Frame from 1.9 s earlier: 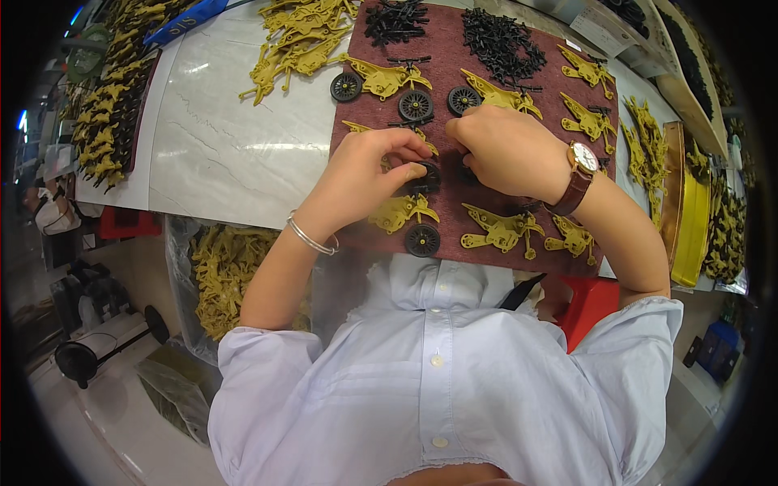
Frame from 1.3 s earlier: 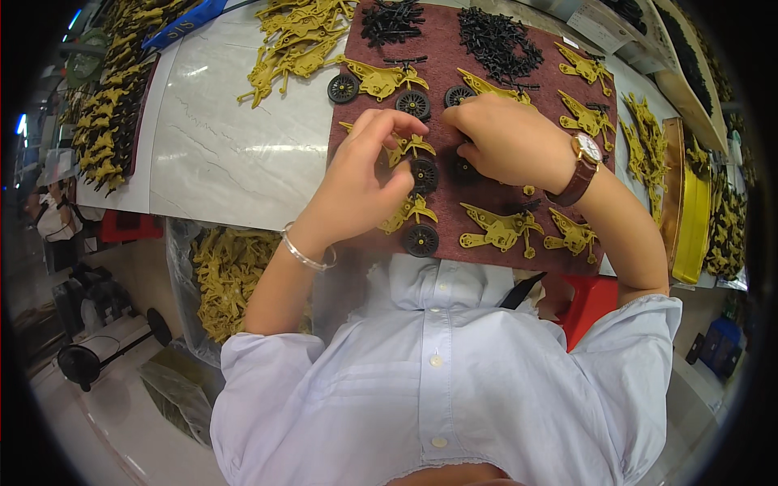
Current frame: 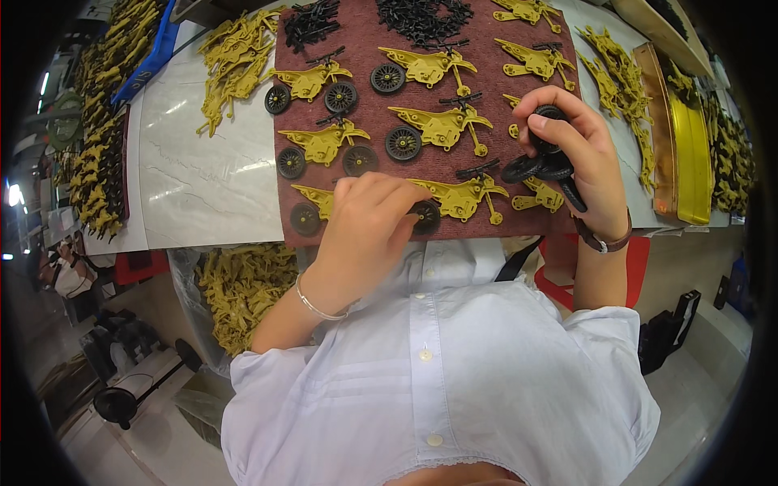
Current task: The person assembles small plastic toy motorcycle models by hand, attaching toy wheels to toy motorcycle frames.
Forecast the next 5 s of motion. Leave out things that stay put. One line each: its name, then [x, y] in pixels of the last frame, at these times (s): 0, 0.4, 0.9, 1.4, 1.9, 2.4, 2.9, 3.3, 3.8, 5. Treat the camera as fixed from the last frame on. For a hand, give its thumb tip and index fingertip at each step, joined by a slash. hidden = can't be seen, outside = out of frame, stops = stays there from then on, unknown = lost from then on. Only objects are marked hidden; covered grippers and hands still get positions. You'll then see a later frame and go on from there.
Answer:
black toy wheel: [523, 168] [506, 191] [512, 204] [514, 202] [521, 202] [532, 201] stops
black toy wheel: [547, 128] [539, 159] [584, 189] [544, 206] [551, 205] [581, 216] [620, 216] [598, 212] [589, 211] [584, 203]
left hand: [407, 222]/[422, 197] [498, 212]/[500, 179] [498, 230]/[503, 201] [492, 239]/[489, 211] [492, 236]/[501, 208] [491, 227]/[496, 204] [456, 235]/[471, 183] [429, 223]/[448, 185] [430, 224]/[449, 182] [455, 222]/[461, 178]
right hand: [532, 120]/[517, 116] [525, 144]/[513, 134] [564, 172]/[563, 163] [527, 203]/[531, 195] [535, 199]/[541, 194] [559, 215]/[571, 204] [601, 201]/[601, 194] [597, 209]/[598, 183] [590, 206]/[592, 196] [645, 198]/[622, 194]

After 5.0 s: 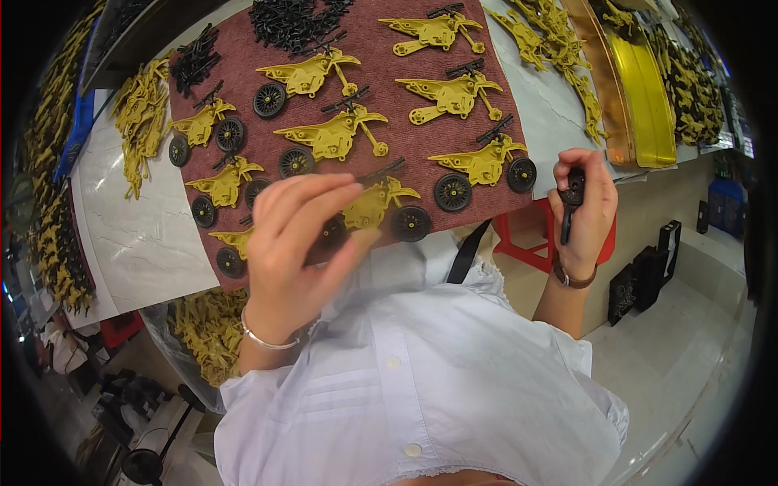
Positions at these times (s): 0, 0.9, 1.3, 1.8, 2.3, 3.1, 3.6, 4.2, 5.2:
black toy wheel: [575, 186] [381, 141] [382, 149] stops
black toy wheel: [566, 222] hidden hidden [333, 92] [344, 59] [353, 62] [352, 65] stops
left hand: [364, 237]/[353, 192] [321, 181]/[330, 156] [326, 175]/[328, 144] [316, 147]/[309, 110] [303, 95]/[297, 66] unknown
right hand: [593, 156]/[564, 156] [394, 144]/[378, 125] [392, 145]/[376, 129] [352, 102]/[351, 85] [357, 61]/[347, 45] [363, 63]/[366, 51] [358, 57]/[367, 49] outside outside

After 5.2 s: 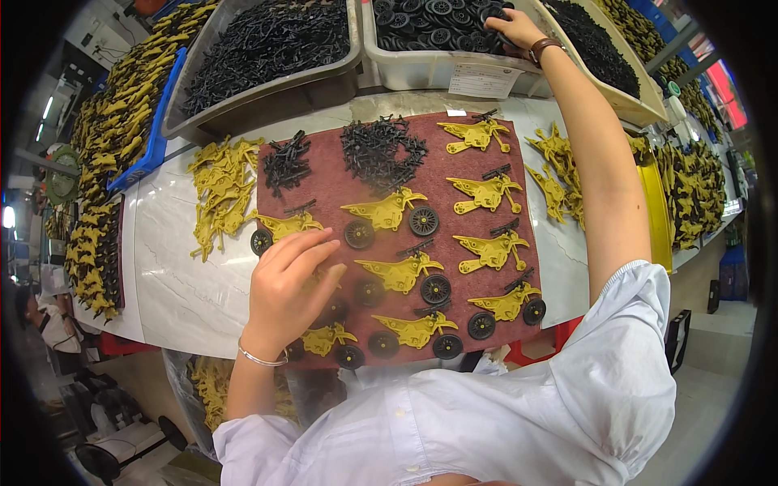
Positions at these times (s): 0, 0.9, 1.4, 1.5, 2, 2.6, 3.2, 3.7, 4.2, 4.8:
black toy wheel: hidden hidden [443, 170] [442, 170] [451, 141] [451, 146] stops
black toy wheel: hidden [452, 118] [507, 116] [516, 112] [519, 121] [507, 146] [509, 157] stops
black toy wheel: hidden [462, 132] [513, 132] [524, 124] [538, 126] [524, 135] [525, 140] [463, 199] [467, 204] [472, 213]
black toy wheel: hidden hidden hidden hidden hidden hidden [444, 173] [464, 240] [453, 212] [466, 268]
left hand: [336, 270]/[332, 248] [400, 132]/[442, 122] [416, 122]/[455, 137] [439, 127]/[456, 144] [445, 137]/[433, 133] [446, 137]/[435, 128] [449, 176]/[446, 177] [456, 242]/[460, 224] [444, 216]/[435, 202] [430, 227]/[439, 204]
right hand: [485, 22]/[489, 26] [430, 131]/[436, 120] [485, 123]/[479, 112] [498, 119]/[491, 106] [518, 121]/[509, 120] [507, 142]/[501, 128] [514, 143]/[514, 128] [459, 213]/[452, 189] [463, 211]/[456, 203] [474, 259]/[468, 238]

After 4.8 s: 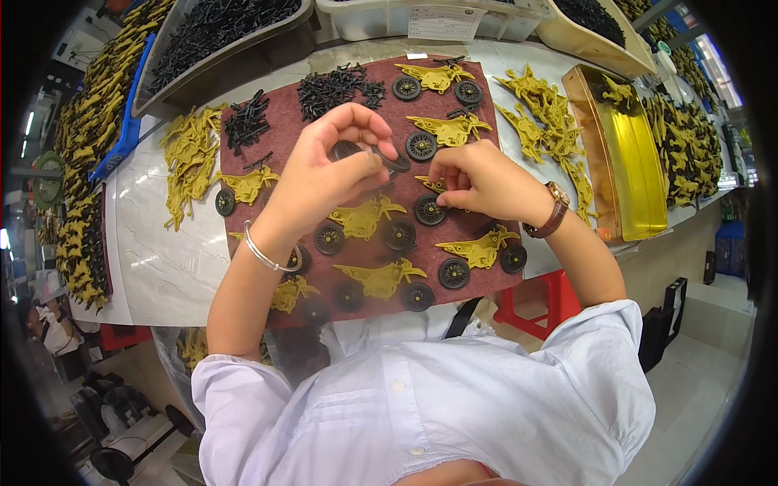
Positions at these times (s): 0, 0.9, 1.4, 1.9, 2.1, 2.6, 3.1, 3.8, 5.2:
black toy wheel: [391, 158] [501, 202] [497, 202] [497, 205] [497, 205] [497, 205] [497, 205] [497, 205] hidden
black toy wheel: [346, 153] hidden hidden [460, 146] [487, 133] [494, 146] [489, 139] stops
left hand: [377, 159]/[385, 136] [451, 209]/[445, 184] [451, 210]/[447, 182] [457, 142]/[465, 117] [484, 135]/[476, 110] [443, 146]/[440, 126] [445, 140]/[440, 121] [423, 80]/[421, 54] [217, 140]/[220, 129]
right hand: [439, 199]/[431, 178] [503, 200]/[495, 191] [495, 200]/[497, 191] [487, 177]/[487, 146] [500, 143]/[494, 127] [499, 141]/[488, 132] [489, 120]/[483, 111] outside [331, 118]/[323, 76]

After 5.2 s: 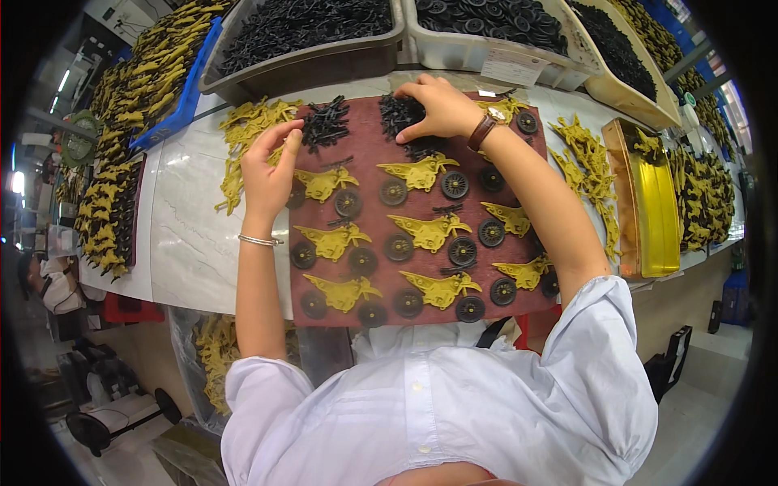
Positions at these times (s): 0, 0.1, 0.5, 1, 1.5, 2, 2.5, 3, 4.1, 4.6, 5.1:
handful of small black plastic parts: [411, 112] [410, 111] [426, 99] [429, 85] [439, 98] [422, 91] [347, 144] [343, 148] hidden hidden [357, 222]
left hand: [298, 133]/[300, 124] [288, 139]/[291, 130] [269, 144]/[274, 135] [285, 145]/[292, 136] [295, 148]/[300, 138] [309, 140]/[316, 127] [311, 152]/[315, 144] [302, 182]/[302, 176] [304, 213]/[311, 194] [303, 211]/[310, 192] [336, 231]/[336, 213]
right hand: [403, 137]/[399, 96] [403, 135]/[399, 98] [411, 110]/[410, 99] [420, 62]/[411, 79] [412, 88]/[428, 95] [405, 70]/[387, 80] [320, 126]/[307, 125] [311, 164]/[312, 164] [328, 202]/[328, 194] [331, 203]/[333, 193] [325, 183]/[339, 225]

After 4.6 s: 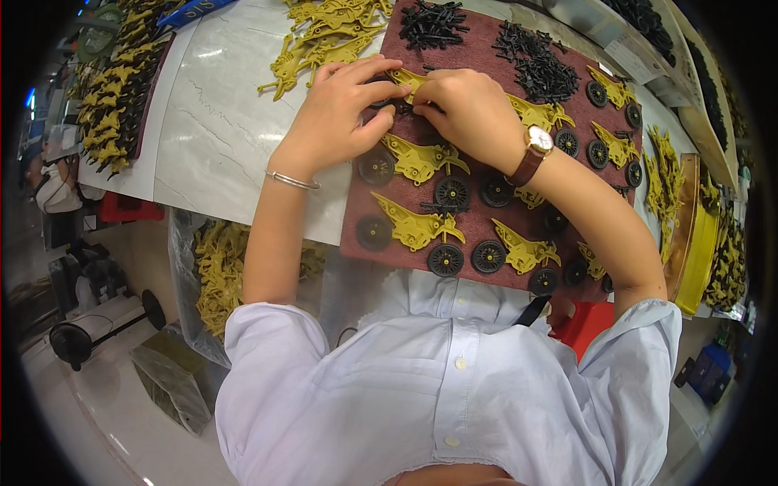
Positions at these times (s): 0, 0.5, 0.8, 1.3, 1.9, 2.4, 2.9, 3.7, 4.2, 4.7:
handful of small black plastic parts: hidden [480, 146] [484, 179] [487, 192] hidden hidden [488, 194] [522, 266] hidden hidden
left hand: [384, 113]/[398, 94] [444, 149]/[454, 126] [452, 186]/[458, 170] [427, 183]/[428, 167] [392, 203]/[384, 178] [393, 208]/[400, 170] [414, 209]/[423, 182] [466, 258]/[465, 242] [397, 264]/[399, 223] [392, 262]/[405, 224]
right hand: [421, 113]/[424, 103] [454, 85]/[451, 143] [458, 113]/[446, 177] [467, 143]/[445, 182] [420, 205]/[427, 195] [422, 199]/[425, 183] [455, 211]/[450, 184] [484, 272]/[483, 242] [427, 265]/[424, 252] [425, 265]/[422, 255]

